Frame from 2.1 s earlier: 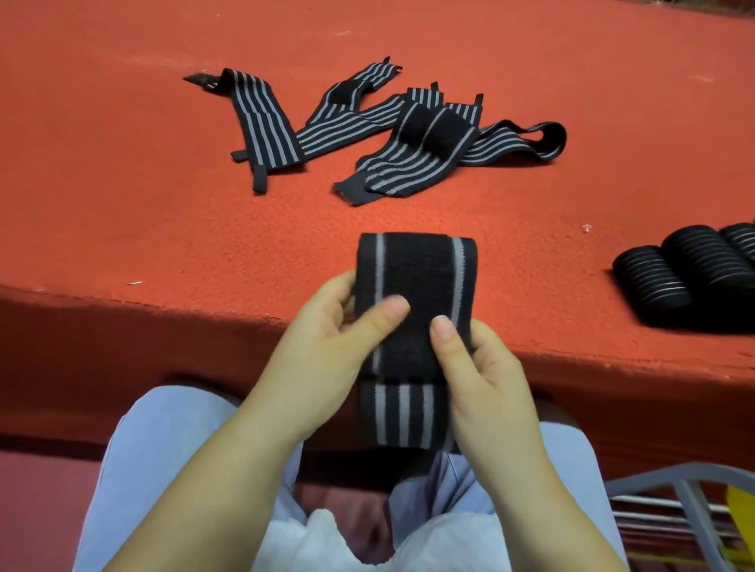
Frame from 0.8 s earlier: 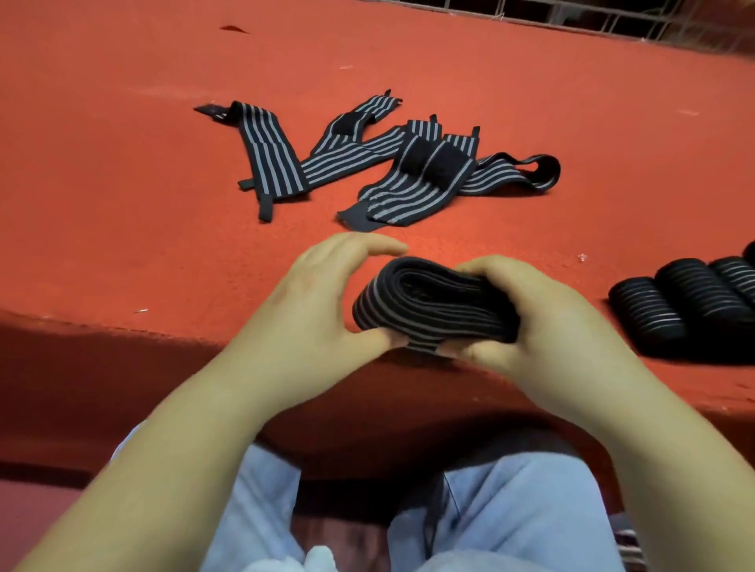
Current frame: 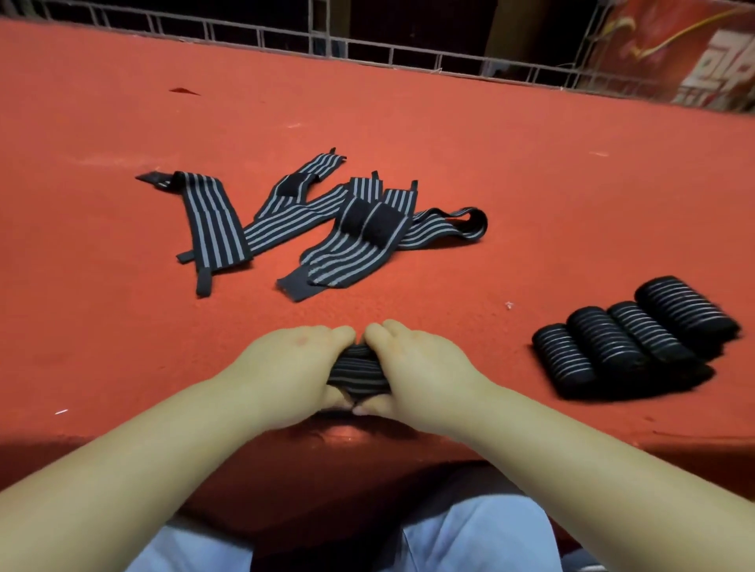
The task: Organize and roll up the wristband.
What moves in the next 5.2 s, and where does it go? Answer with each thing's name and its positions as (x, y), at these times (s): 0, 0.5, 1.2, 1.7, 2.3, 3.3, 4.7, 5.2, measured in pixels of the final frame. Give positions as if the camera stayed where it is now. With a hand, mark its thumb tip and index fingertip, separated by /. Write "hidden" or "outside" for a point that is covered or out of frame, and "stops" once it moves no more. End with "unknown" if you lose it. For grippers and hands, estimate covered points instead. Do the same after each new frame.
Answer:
rolled black and grey striped wristband: (357, 370) (498, 245) (617, 286) (591, 290) stops
black and grey striped wristband: (373, 232) (373, 232) (373, 232) (373, 232) (374, 234) (342, 223) (358, 365) (366, 367)
left hand: (361, 393)/(350, 354) (498, 255)/(464, 235) (606, 292)/(573, 286) (495, 247)/(483, 229) (302, 285)/(287, 279) (332, 230)/(338, 225) (405, 360)/(393, 350) (408, 355)/(395, 349)
right hand: (347, 401)/(364, 342) (497, 230)/(503, 219) (606, 280)/(620, 284) (536, 259)/(536, 238) (341, 258)/(346, 257) (328, 194)/(333, 191) (452, 344)/(482, 328) (507, 326)/(516, 315)

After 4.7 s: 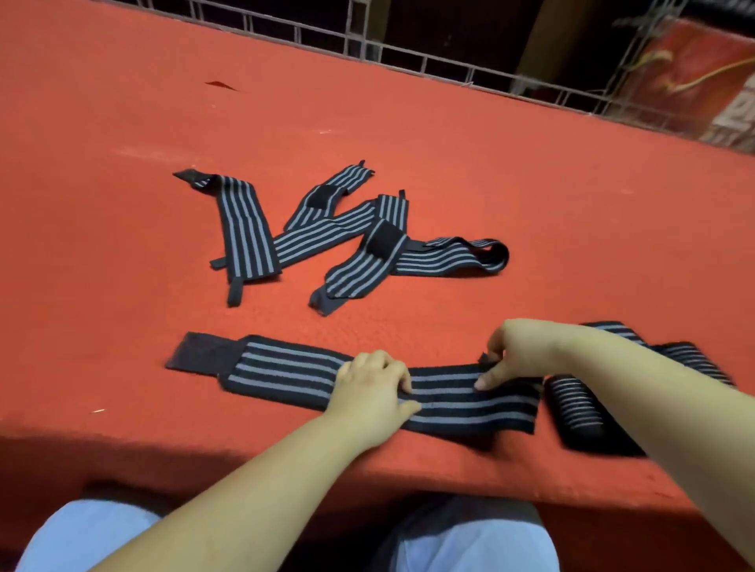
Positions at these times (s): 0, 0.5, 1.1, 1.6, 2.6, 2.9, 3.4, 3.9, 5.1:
black and grey striped wristband: (372, 388) (398, 391) (355, 408) stops
black and grey striped wristband: (242, 218) (242, 218) (242, 218) (242, 223) (353, 278) (368, 352) (417, 346) (346, 337) (367, 388)
left hand: (422, 396)/(411, 383) (425, 390)/(413, 383) (268, 293)/(260, 272) (243, 266)/(244, 265) (244, 220)/(266, 219) (309, 261)/(320, 258) (352, 282)/(363, 294) (255, 289)/(257, 306) (176, 343)/(176, 357)
right hand: (470, 387)/(501, 374) (523, 371)/(532, 360) (321, 335)/(324, 327) (267, 273)/(288, 259) (447, 262)/(449, 270) (484, 326)/(504, 320) (328, 356)/(322, 335) (315, 350)/(336, 327) (266, 348)/(287, 355)

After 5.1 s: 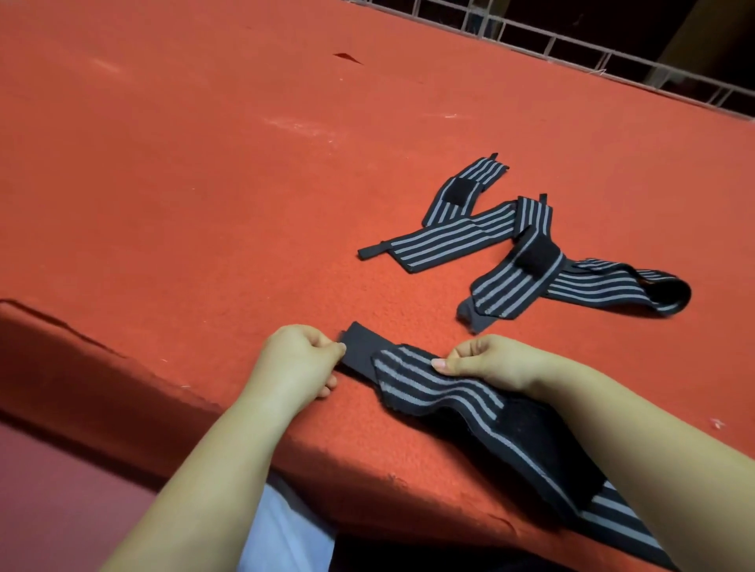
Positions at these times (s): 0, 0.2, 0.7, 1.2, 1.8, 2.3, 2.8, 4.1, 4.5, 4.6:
black and grey striped wristband: (507, 425) (509, 423) (503, 430) (540, 433) (522, 436) (514, 429) (518, 430) hidden (753, 307) (697, 366)
left hand: (336, 340)/(339, 357) (330, 347)/(331, 359) (344, 341)/(343, 319) (412, 352)/(379, 354) (609, 461)/(553, 425) (608, 465)/(561, 442) (606, 461)/(575, 450) unknown
right hand: (426, 366)/(452, 381) (423, 359)/(446, 368) (410, 367)/(445, 370) (525, 439)/(527, 431) (645, 493)/(673, 469) outside (573, 506)/(575, 420) unknown

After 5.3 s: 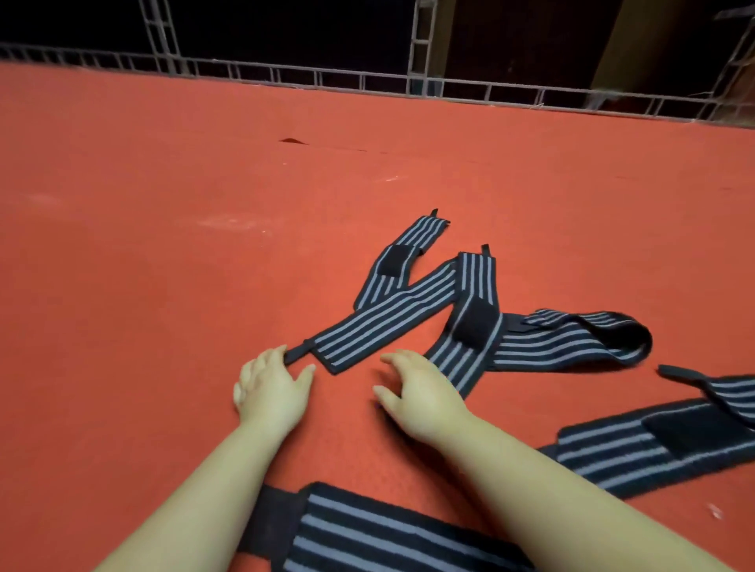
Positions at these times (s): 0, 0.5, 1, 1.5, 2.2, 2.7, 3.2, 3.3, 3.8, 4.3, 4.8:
black and grey striped wristband: (387, 318) (399, 316) (353, 310) (457, 384) outside outside outside outside (662, 565) (396, 563) outside
left hand: (309, 359)/(281, 341) (373, 369)/(367, 374) (344, 305)/(358, 302) (333, 328)/(447, 367) outside/(596, 533) outside (295, 405)/(346, 488) (302, 404)/(324, 454) (290, 439)/(298, 466) (340, 474)/(353, 509) (311, 527)/(316, 521)
right hand: (375, 384)/(381, 351) (379, 347)/(378, 370) (371, 312)/(344, 359) (452, 310)/(427, 300) outside outside outside outside outside outside/(387, 474) outside/(342, 553)

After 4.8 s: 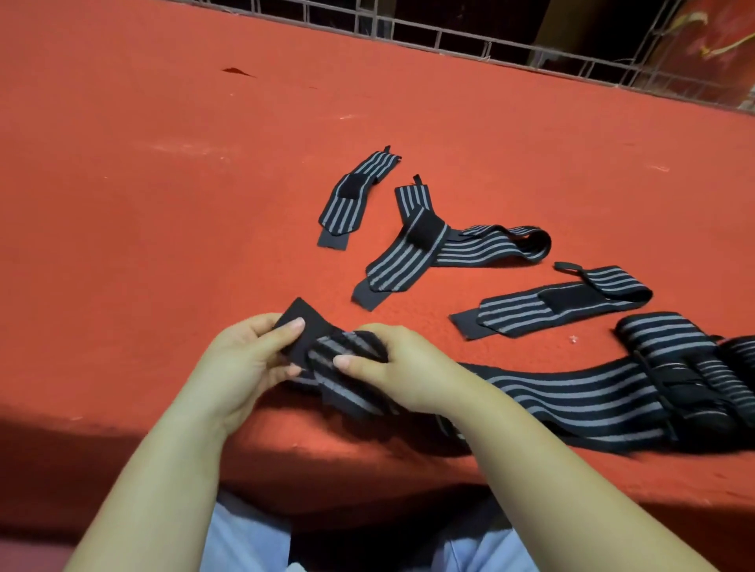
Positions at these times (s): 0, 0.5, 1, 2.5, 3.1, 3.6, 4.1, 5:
black and grey striped wristband: (377, 377) (367, 382) (373, 372) (435, 378) (425, 378) (448, 383) (456, 385) (279, 285)
left hand: (314, 320)/(315, 322) (262, 342)/(265, 353) (241, 327)/(242, 340) (321, 332)/(311, 327) (521, 394)/(499, 379) (467, 388)/(436, 361) (361, 401)/(338, 344) (142, 257)/(169, 251)
right hand: (332, 355)/(333, 348) (326, 353)/(339, 351) (305, 322)/(321, 336) (511, 392)/(535, 387) (631, 381)/(646, 369) (457, 398)/(467, 352) (357, 399)/(365, 337) (339, 308)/(334, 312)

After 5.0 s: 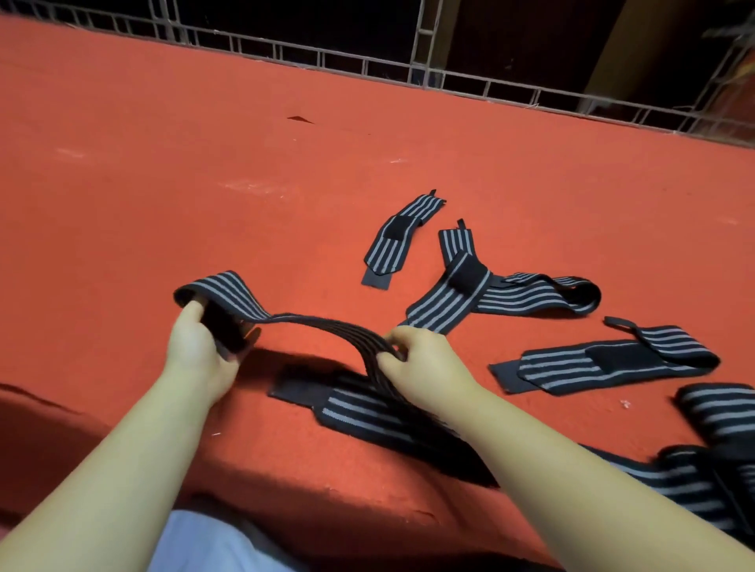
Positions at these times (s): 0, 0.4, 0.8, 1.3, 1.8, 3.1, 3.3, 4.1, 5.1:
black and grey striped wristband: (324, 324) (555, 259) (579, 315) (566, 324) stops
black and grey striped wristband: (399, 228) (399, 228) (399, 228) (399, 228) (399, 226) (599, 233) (550, 350) (472, 401) (467, 408)
left hand: (208, 290)/(232, 286) (434, 326)/(424, 285) (466, 343)/(471, 318) (372, 289)/(351, 279) (370, 264)/(369, 270) (415, 290)/(431, 296) (416, 320)/(423, 326) (294, 352)/(283, 371) (282, 371)/(276, 379)
right hand: (379, 351)/(374, 354) (639, 246)/(624, 217) (609, 317)/(611, 297) (400, 295)/(402, 277) (382, 270)/(387, 276) (615, 260)/(637, 231) (563, 364)/(578, 342) (378, 387)/(394, 452) (368, 397)/(390, 463)

